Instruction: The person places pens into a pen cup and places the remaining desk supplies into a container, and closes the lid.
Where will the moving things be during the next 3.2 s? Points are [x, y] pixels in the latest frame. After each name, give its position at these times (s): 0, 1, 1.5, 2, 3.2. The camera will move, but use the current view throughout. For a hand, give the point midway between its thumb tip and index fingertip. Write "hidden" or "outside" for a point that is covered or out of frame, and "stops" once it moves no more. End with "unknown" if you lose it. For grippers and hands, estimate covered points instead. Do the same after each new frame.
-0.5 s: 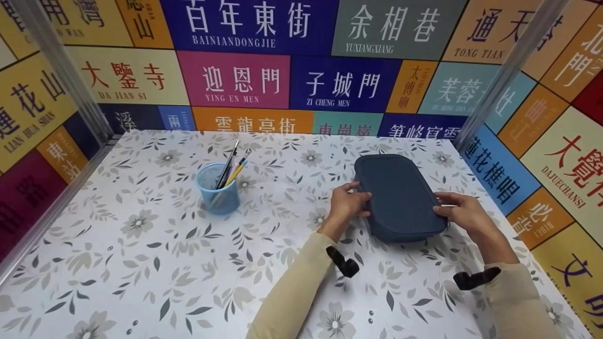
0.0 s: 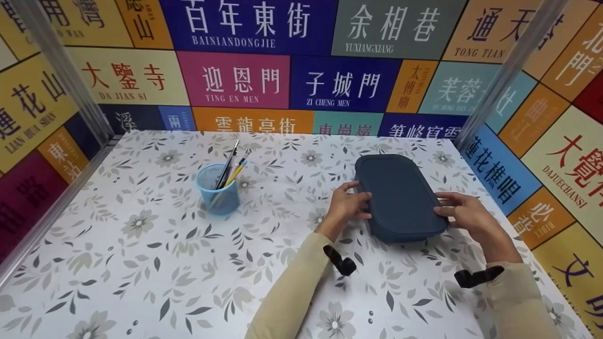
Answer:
left hand: [372, 184] [368, 175] [367, 167] stops

